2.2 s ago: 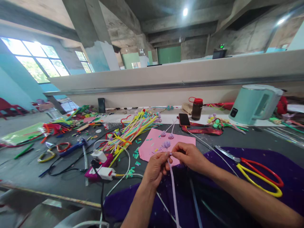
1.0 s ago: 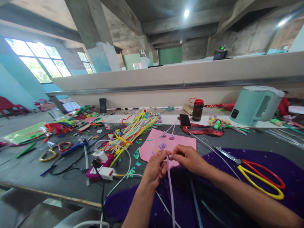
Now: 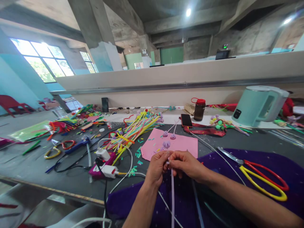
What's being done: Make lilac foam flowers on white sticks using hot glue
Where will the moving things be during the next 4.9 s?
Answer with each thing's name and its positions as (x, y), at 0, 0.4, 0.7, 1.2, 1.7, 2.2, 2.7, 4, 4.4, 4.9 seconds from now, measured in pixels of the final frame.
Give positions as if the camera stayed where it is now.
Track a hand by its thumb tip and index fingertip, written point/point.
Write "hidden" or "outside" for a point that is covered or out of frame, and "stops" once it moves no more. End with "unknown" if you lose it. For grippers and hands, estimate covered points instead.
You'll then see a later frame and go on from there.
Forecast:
left hand: (170, 152)/(174, 153) (171, 152)/(175, 158) (172, 152)/(175, 161) (174, 153)/(174, 162) (171, 152)/(172, 160) (169, 153)/(170, 158) (170, 154)/(172, 158) (173, 156)/(176, 160) (172, 154)/(173, 162) (174, 155)/(174, 163)
right hand: (169, 163)/(171, 166) (176, 155)/(177, 159) (175, 154)/(177, 158) (175, 154)/(176, 157) (178, 151)/(179, 154) (176, 154)/(174, 155) (178, 152)/(178, 154) stops

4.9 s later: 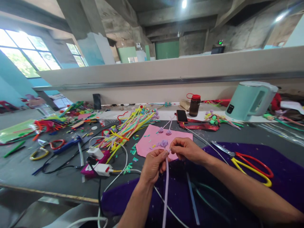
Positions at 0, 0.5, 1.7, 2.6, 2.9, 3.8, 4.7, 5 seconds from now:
blue hot glue gun: (185, 165) (185, 165) (181, 162) (184, 160) (184, 160) (183, 161) (184, 161) (190, 159)
left hand: (168, 151)/(169, 159) (167, 151)/(166, 158) (163, 151)/(163, 158) stops
right hand: (172, 148)/(172, 152) (200, 170)/(191, 160) (189, 171)/(185, 175) (190, 169)/(191, 179) (190, 169)/(193, 180) (190, 169)/(193, 180) (189, 170)/(191, 178) (196, 168)/(192, 171)

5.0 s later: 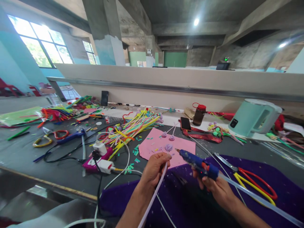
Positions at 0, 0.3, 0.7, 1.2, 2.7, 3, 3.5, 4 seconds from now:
lilac flower on a long pale stem: (168, 148) (167, 147) (175, 152) (175, 153) (177, 159) (177, 160) (178, 158) (176, 152)
blue hot glue gun: (199, 165) (194, 168) (195, 175) stops
left hand: (171, 156)/(169, 162) (170, 156)/(168, 161) (175, 161)/(173, 166) (176, 160)/(176, 165) (178, 165)/(178, 171) (179, 167)/(178, 172) (177, 164)/(178, 171) (178, 159)/(178, 164)
right hand: (202, 175)/(196, 179) (205, 177)/(196, 166) (194, 168)/(189, 164) (185, 157)/(183, 159) (185, 162)/(178, 164) (183, 162)/(179, 165) (184, 159)/(181, 158) (183, 158)/(182, 158)

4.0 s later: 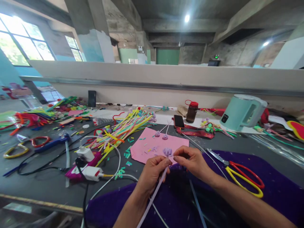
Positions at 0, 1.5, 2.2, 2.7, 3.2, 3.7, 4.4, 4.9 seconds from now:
lilac flower on a long pale stem: (168, 153) (170, 156) (168, 152) (170, 156) (169, 157) (166, 152) (166, 154) (163, 158)
left hand: (170, 160)/(171, 165) (174, 163)/(173, 170) (169, 159)/(170, 165) (169, 163)/(171, 169) (171, 164)/(172, 171) (168, 159)/(169, 165) (169, 163)/(170, 160) (164, 166)/(165, 150)
right hand: (175, 158)/(174, 159) (175, 158)/(177, 161) (176, 153)/(176, 157) (175, 159)/(172, 158) (175, 158)/(173, 160) (178, 154)/(175, 150) (169, 166)/(170, 174) (167, 172)/(169, 180)

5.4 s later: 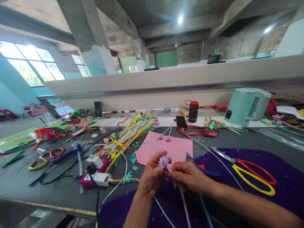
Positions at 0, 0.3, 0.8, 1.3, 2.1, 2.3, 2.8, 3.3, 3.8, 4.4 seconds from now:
lilac flower on a long pale stem: (164, 163) (163, 162) (165, 158) (161, 152) (187, 156) (184, 157) (184, 155) (182, 150) (182, 153) (183, 156)
left hand: (163, 170)/(166, 153) (164, 169)/(166, 153) (168, 164)/(170, 160) (162, 158)/(164, 162) (183, 157)/(188, 165) (181, 158)/(186, 164) (185, 165)/(185, 163) (184, 154)/(181, 153) (179, 156)/(181, 156) (180, 160)/(182, 160)
right hand: (170, 174)/(172, 181) (170, 173)/(171, 181) (168, 171)/(171, 180) (179, 162)/(180, 170) (185, 148)/(181, 150) (183, 148)/(180, 152) (183, 153)/(179, 149) (182, 146)/(181, 148) (181, 149)/(181, 152) (185, 152)/(179, 150)

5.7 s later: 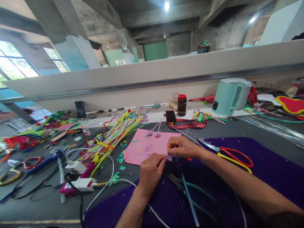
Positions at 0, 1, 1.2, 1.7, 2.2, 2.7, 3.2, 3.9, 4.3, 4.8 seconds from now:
lilac flower on a long pale stem: (170, 158) (168, 158) (168, 155) (166, 155) (165, 153) (166, 152) (165, 152) (164, 156) (165, 153) (163, 156)
left hand: (166, 159)/(169, 158) (165, 158)/(168, 158) (164, 157)/(166, 157) (163, 157)/(165, 157) (162, 158)/(164, 156) (163, 158)/(165, 156) (160, 154)/(162, 153) (163, 157)/(163, 160) (161, 155)/(162, 155) (163, 156)/(162, 160)
right hand: (170, 153)/(171, 155) (169, 153)/(169, 156) (171, 145)/(168, 147) (172, 167)/(161, 151) (164, 161)/(160, 153) (166, 156)/(160, 154) (166, 156)/(160, 149) (165, 160)/(159, 153) (166, 157)/(159, 149) (165, 160)/(158, 153)

